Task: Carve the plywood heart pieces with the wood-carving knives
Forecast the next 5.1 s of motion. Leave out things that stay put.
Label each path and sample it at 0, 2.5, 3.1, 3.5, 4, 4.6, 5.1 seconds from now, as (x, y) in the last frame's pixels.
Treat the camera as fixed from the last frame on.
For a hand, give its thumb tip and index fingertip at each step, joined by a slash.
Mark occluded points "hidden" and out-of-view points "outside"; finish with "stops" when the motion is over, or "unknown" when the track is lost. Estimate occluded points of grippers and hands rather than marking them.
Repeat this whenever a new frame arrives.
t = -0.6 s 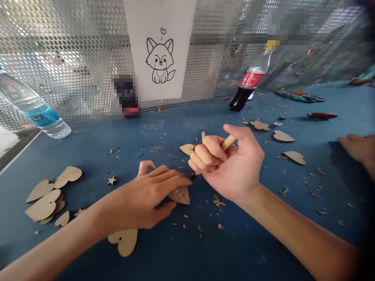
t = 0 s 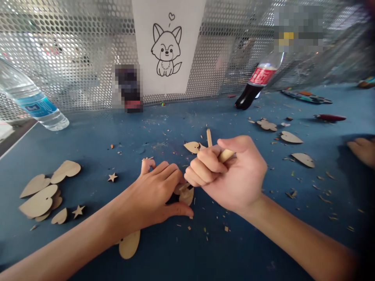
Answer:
wooden-handled carving knife: (212, 165) hidden (213, 165) (218, 164) (215, 172) (212, 176) (214, 168)
left hand: (196, 215)/(175, 191) (259, 139)/(245, 162) (175, 207)/(185, 204) (178, 208)/(185, 204) (179, 208)/(184, 205) (179, 209)/(179, 209) (180, 208)/(182, 207)
right hand: (221, 139)/(231, 169) (218, 136)/(215, 155) (226, 137)/(226, 166) (232, 135)/(234, 163) (227, 139)/(229, 174) (219, 140)/(225, 177) (224, 137)/(226, 168)

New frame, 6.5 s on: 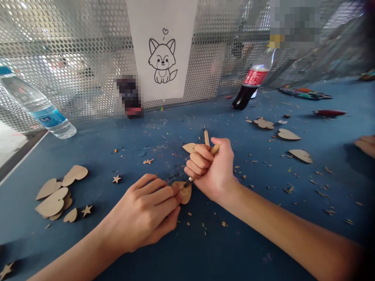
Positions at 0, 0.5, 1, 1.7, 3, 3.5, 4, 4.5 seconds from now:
small carved plywood heart: (183, 192) (183, 191) (180, 177) (169, 182) (164, 182) (167, 183) (164, 181) (168, 184)
wooden-handled carving knife: (203, 164) (213, 155) (227, 152) (219, 156) (230, 155) (234, 152) stops
left hand: (178, 204)/(179, 207) (175, 199)/(179, 202) (170, 185)/(175, 186) (186, 174)/(184, 177) (166, 178)/(165, 181) (164, 176)/(160, 179) (166, 165)/(157, 172) (154, 177)/(159, 184)
right hand: (210, 139)/(215, 160) (222, 125)/(228, 151) (240, 124)/(242, 157) (230, 131)/(235, 154) (241, 129)/(245, 161) (246, 127)/(250, 161) stops

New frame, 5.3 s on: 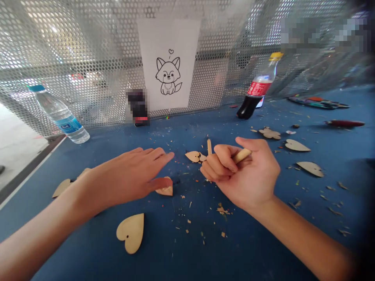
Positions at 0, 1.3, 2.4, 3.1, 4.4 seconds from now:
small carved plywood heart: (165, 187) (172, 185) stops
wooden-handled carving knife: (227, 164) (228, 164) (215, 160) (203, 157) (220, 149)
left hand: (171, 184)/(176, 162) (169, 194)/(185, 175) (184, 191)/(183, 185) (168, 172)/(170, 178) (169, 191)/(170, 181)
right hand: (240, 139)/(244, 172) (242, 131)/(241, 173) (230, 136)/(226, 154) (195, 151)/(187, 165) (206, 145)/(199, 145)

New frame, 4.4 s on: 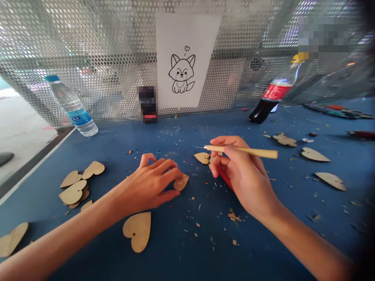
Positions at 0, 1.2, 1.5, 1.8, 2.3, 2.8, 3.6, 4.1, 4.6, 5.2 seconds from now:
small carved plywood heart: (181, 182) (185, 188) (185, 189) (185, 188) (185, 189) (184, 188) (183, 190) (183, 190) (187, 192) (187, 194)
wooden-handled carving knife: (239, 151) (219, 172) (216, 174) (216, 176) (216, 174) (218, 171) (201, 168) (195, 167) (195, 169) (175, 170)
left hand: (178, 190)/(180, 180) (179, 192)/(189, 179) (179, 192)/(188, 181) (179, 192)/(186, 182) (179, 191)/(187, 181) (176, 190)/(188, 181) (201, 150)/(205, 148) (204, 169)/(194, 178) (186, 189)/(192, 154) (183, 192)/(189, 164)
right hand: (224, 145)/(215, 145) (198, 182)/(200, 184) (196, 184)/(199, 185) (194, 185)/(198, 186) (194, 181)/(201, 186) (196, 179)/(203, 185) (187, 182)/(191, 188) (184, 183)/(171, 172) (184, 183)/(188, 191) (173, 184)/(181, 189)

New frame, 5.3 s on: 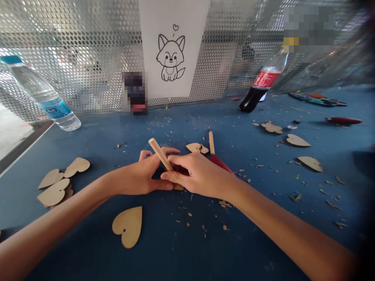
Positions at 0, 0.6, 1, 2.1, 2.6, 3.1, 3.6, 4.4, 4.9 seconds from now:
wooden-handled carving knife: (163, 160) (188, 155) (191, 154) (193, 154) (196, 155) (199, 156) (203, 159) (198, 158) (196, 154)
left hand: (174, 185)/(180, 157) (173, 185)/(181, 159) (173, 186)/(181, 159) (172, 185)/(179, 159) (172, 185)/(179, 160) (173, 185)/(179, 163) (180, 196)/(178, 175) (186, 199)/(170, 180) (187, 200)/(174, 179)
right hand: (163, 176)/(171, 180) (173, 173)/(175, 177) (173, 175)/(181, 176) (174, 167)/(183, 170) (175, 169)/(185, 173) (178, 169)/(187, 176) (180, 167)/(198, 175) (178, 167)/(192, 173) (175, 166)/(188, 168)

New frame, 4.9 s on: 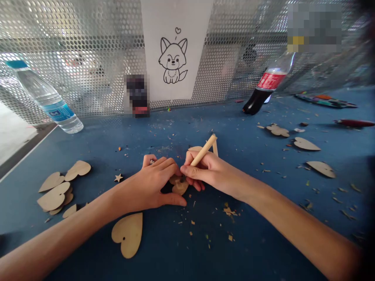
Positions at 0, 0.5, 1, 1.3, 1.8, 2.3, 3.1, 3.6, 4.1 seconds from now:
small carved plywood heart: (179, 186) (179, 185) (180, 186) (177, 183) (167, 161) (174, 176) (176, 171) (173, 170) (170, 166)
wooden-handled carving knife: (199, 158) (201, 159) (206, 153) (222, 144) (224, 145) (227, 144) (200, 182) stops
left hand: (189, 205)/(176, 183) (188, 206)/(175, 183) (181, 202)/(184, 175) (174, 185)/(179, 176) (160, 161)/(173, 161) (170, 169)/(182, 162) (156, 168)/(174, 180) (153, 172)/(172, 179) (165, 106)/(181, 102)
right hand: (177, 171)/(191, 173) (179, 169)/(191, 174) (181, 162)/(195, 167) (196, 146)/(206, 158) (194, 149)/(205, 161) (198, 144)/(201, 153) (210, 148)/(194, 144) (270, 68)/(272, 64) unknown

